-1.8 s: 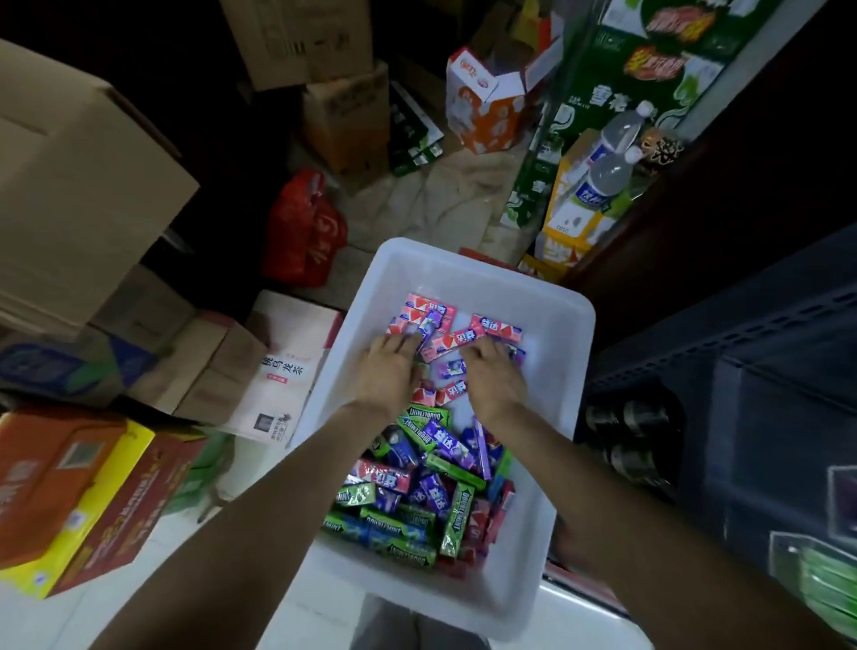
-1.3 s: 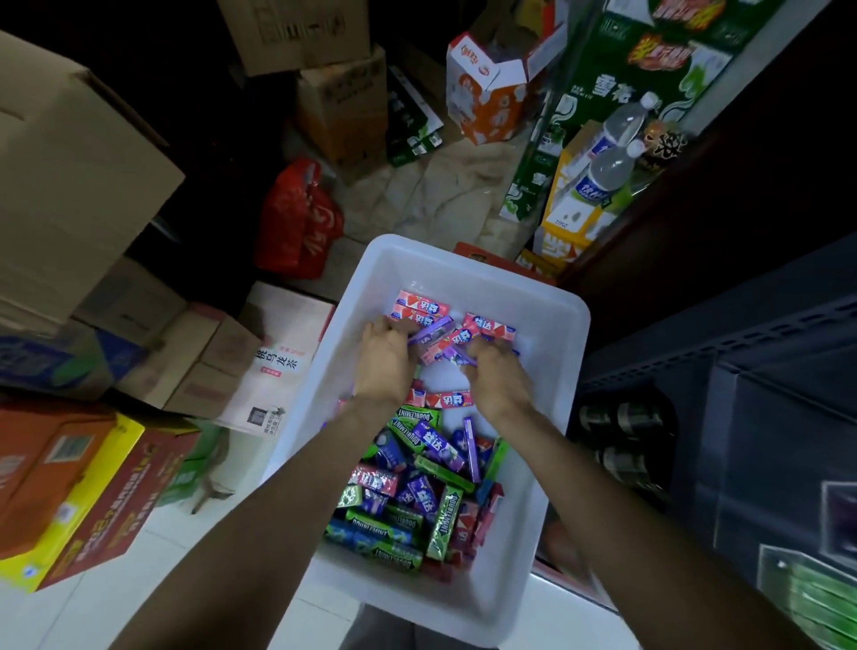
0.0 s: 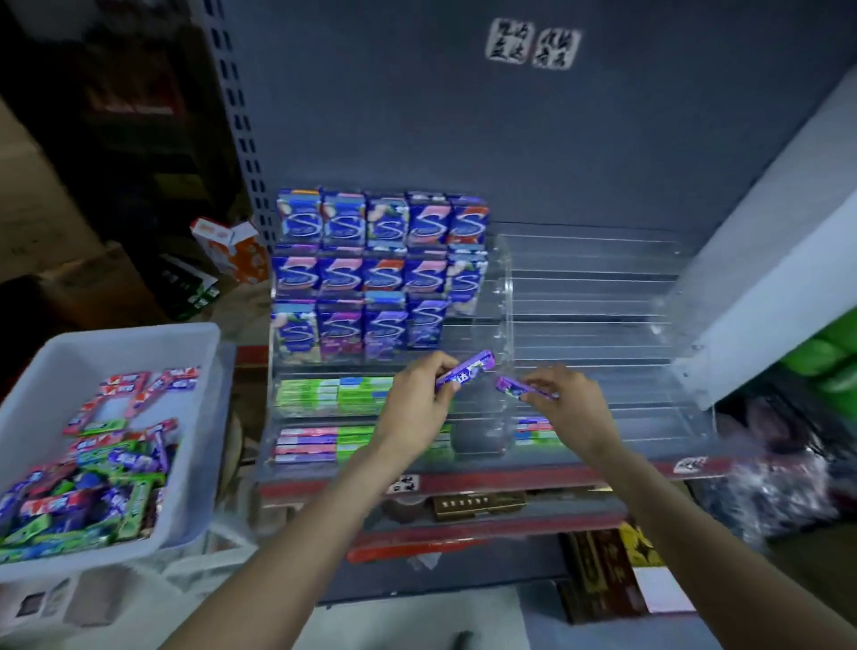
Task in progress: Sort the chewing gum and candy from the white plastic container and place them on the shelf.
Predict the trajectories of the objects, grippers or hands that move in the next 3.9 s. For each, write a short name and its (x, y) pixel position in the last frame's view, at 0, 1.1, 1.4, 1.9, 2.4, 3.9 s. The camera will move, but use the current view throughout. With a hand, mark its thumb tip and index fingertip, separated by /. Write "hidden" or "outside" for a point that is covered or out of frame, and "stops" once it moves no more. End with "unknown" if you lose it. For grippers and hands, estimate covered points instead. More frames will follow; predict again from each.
purple gum pack: (466, 370) (565, 392) (564, 397) (638, 413) (621, 438) hidden
purple gum pack: (522, 390) (578, 425) (583, 434) (611, 441) (611, 441) hidden
left hand: (455, 380)/(459, 367) (565, 400)/(565, 388) (566, 404)/(567, 393) (604, 421)/(602, 400) (590, 435)/(588, 410) (43, 488)/(46, 460)
right hand: (524, 392)/(517, 383) (588, 436)/(582, 420) (581, 433)/(568, 410) (656, 415)/(646, 409) (632, 438)/(617, 430) (94, 460)/(107, 431)

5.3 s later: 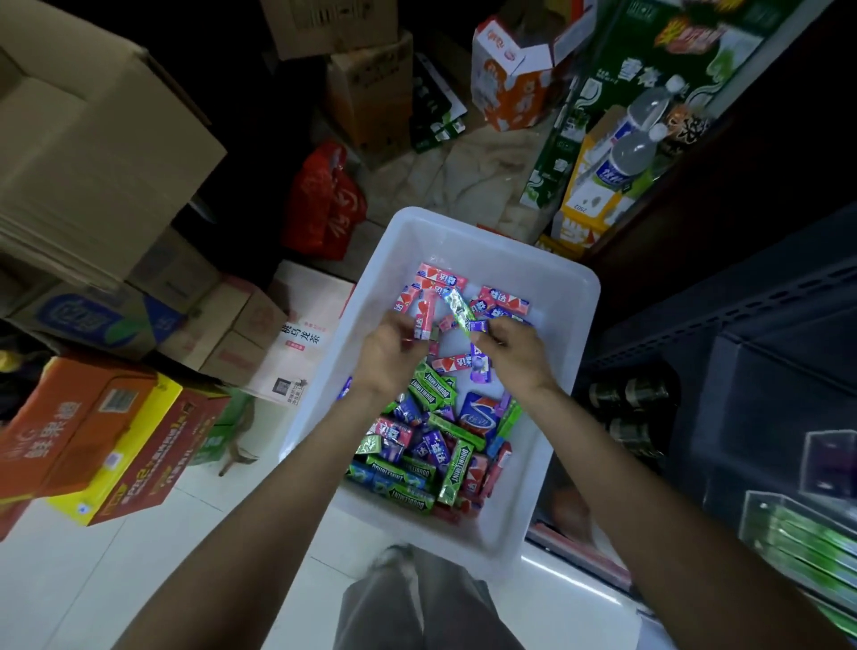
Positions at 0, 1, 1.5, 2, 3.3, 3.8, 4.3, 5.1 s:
pink gum pack: (424, 315) outside outside outside outside outside outside outside
green and blue gum pack: (459, 310) outside outside outside outside outside outside outside
purple gum pack: (479, 351) outside outside outside outside stops
left hand: (422, 337)/(413, 323) outside outside outside outside outside outside outside
right hand: (474, 333)/(478, 348) outside outside outside outside outside outside outside

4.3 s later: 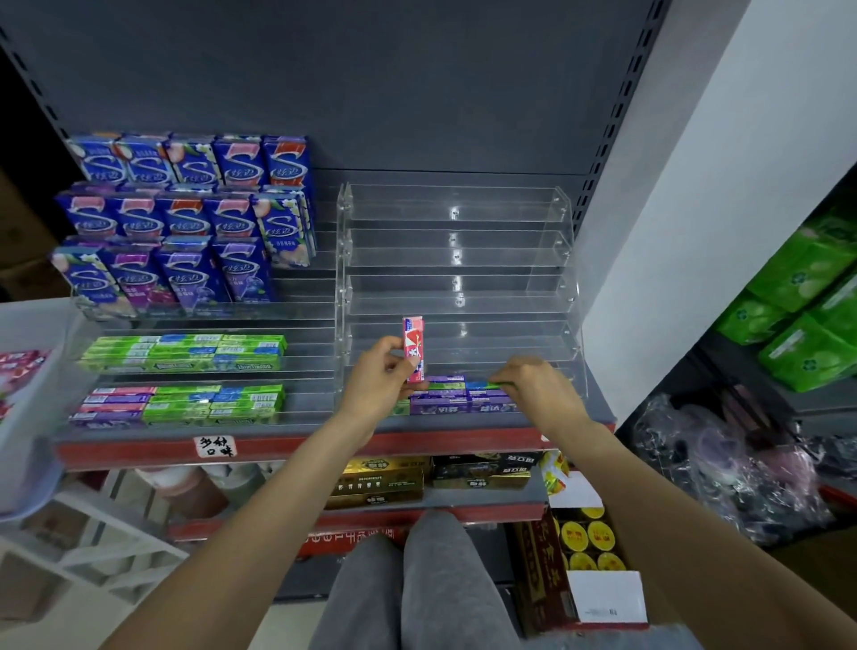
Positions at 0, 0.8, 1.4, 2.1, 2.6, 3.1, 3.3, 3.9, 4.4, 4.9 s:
pink gum pack: (414, 348) (507, 360) (493, 377) (481, 378) (481, 378) hidden hidden hidden hidden hidden
left hand: (412, 356)/(416, 345) (463, 371)/(461, 343) (450, 391)/(446, 329) (449, 389)/(447, 329) (301, 350)/(302, 333) outside outside outside outside outside
right hand: (504, 382)/(489, 377) (516, 362)/(509, 351) (521, 383)/(508, 366) (489, 385)/(491, 367) (356, 336)/(356, 331) outside outside outside outside/(1, 418) outside/(0, 419)

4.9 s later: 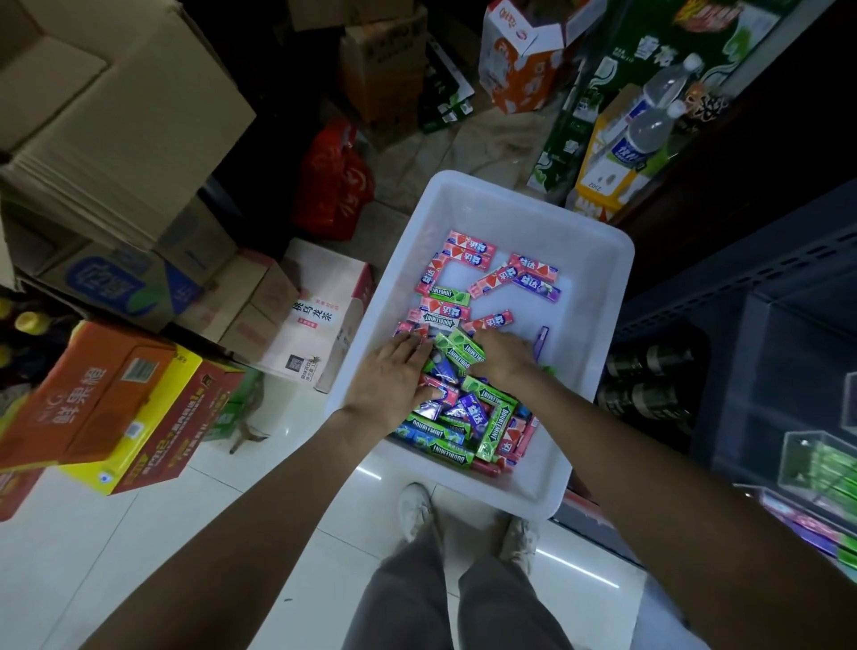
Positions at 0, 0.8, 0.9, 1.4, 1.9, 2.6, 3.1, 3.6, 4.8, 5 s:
green Doublemint gum pack: (489, 393) (489, 393) (481, 392) (503, 378) outside outside outside outside outside outside
green Doublemint gum pack: (465, 347) (446, 354) (438, 357) (457, 374) outside outside outside outside outside outside
green Doublemint gum pack: (451, 352) (420, 346) (413, 345) (428, 361) outside outside outside outside outside outside
left hand: (445, 381)/(433, 324) (436, 336)/(432, 337) (430, 336)/(418, 344) (446, 347)/(440, 347) outside outside outside outside outside outside
right hand: (466, 367)/(477, 338) (471, 366)/(469, 354) (481, 377)/(472, 366) (496, 362)/(499, 357) outside outside outside outside outside outside

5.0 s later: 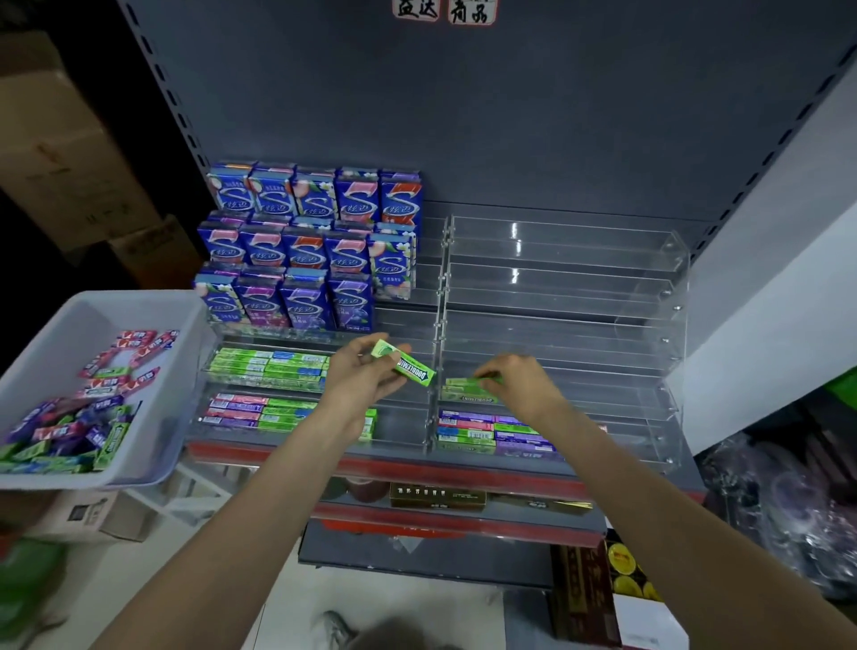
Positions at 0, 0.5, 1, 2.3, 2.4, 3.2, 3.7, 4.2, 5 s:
green Doublemint gum pack: (404, 363) (418, 357) (491, 363) (468, 377) stops
pink gum pack: (139, 381) (139, 381) (139, 381) (139, 381) (139, 381) (139, 381) (133, 374) (78, 339) (237, 351)
pink gum pack: hidden hidden hidden hidden hidden (112, 379) (88, 364) (59, 345) (204, 332)
green Doublemint gum pack: hidden hidden hidden hidden (100, 367) (100, 367) (105, 372) (28, 343) (173, 339)
left hand: (397, 354)/(391, 336) (411, 350)/(408, 338) (432, 363)/(425, 332) (76, 379)/(88, 375) (45, 390)/(58, 387) (93, 379)/(117, 350) (109, 375)/(122, 365) (63, 341)/(42, 356) (207, 322)/(211, 328)
right hand: (482, 378)/(472, 374) (467, 364)/(464, 364) (500, 364)/(494, 354) (128, 364)/(130, 362) (101, 367)/(106, 365) (158, 384)/(158, 371) (150, 374)/(156, 363) (85, 344)/(79, 344) (259, 362)/(250, 349)

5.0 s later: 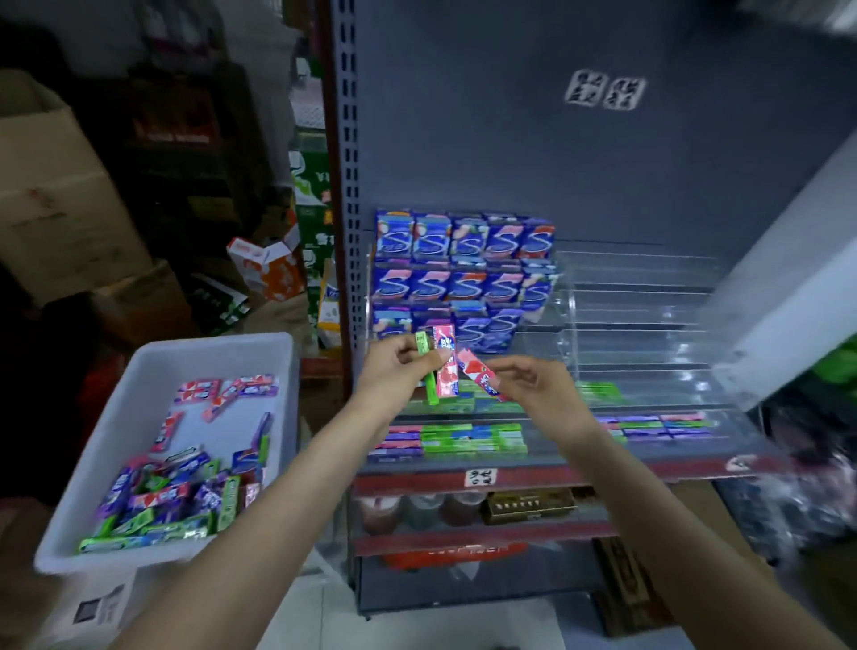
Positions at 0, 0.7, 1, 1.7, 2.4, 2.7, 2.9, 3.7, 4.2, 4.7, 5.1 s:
pink gum pack: (479, 373) (603, 372) (596, 377) (603, 377) stops
pink gum pack: (446, 359) (592, 364) (599, 365) (647, 354) (641, 396) (639, 396) (637, 395) (676, 391) stops
green Doublemint gum pack: (427, 367) (585, 370) (592, 371) (633, 361) (623, 364) (630, 361) (625, 360) (650, 358) (639, 389) stops
left hand: (448, 350)/(436, 356) (588, 357)/(578, 361) (593, 358)/(586, 362) (643, 348)/(625, 349) (620, 348)/(608, 338) (619, 355)/(619, 339) (617, 354)/(608, 342) (649, 356)/(626, 350) (602, 397)/(615, 366) (597, 396)/(607, 374) (618, 375)/(614, 355)
right hand: (490, 382)/(480, 371) (619, 371)/(604, 364) (625, 378)/(610, 377) (643, 366)/(638, 349) (644, 390)/(638, 397) (638, 390)/(629, 393) (638, 387)/(628, 391) (659, 364)/(644, 353) (650, 384)/(639, 385) (641, 398)/(628, 382) (638, 385)/(626, 365)

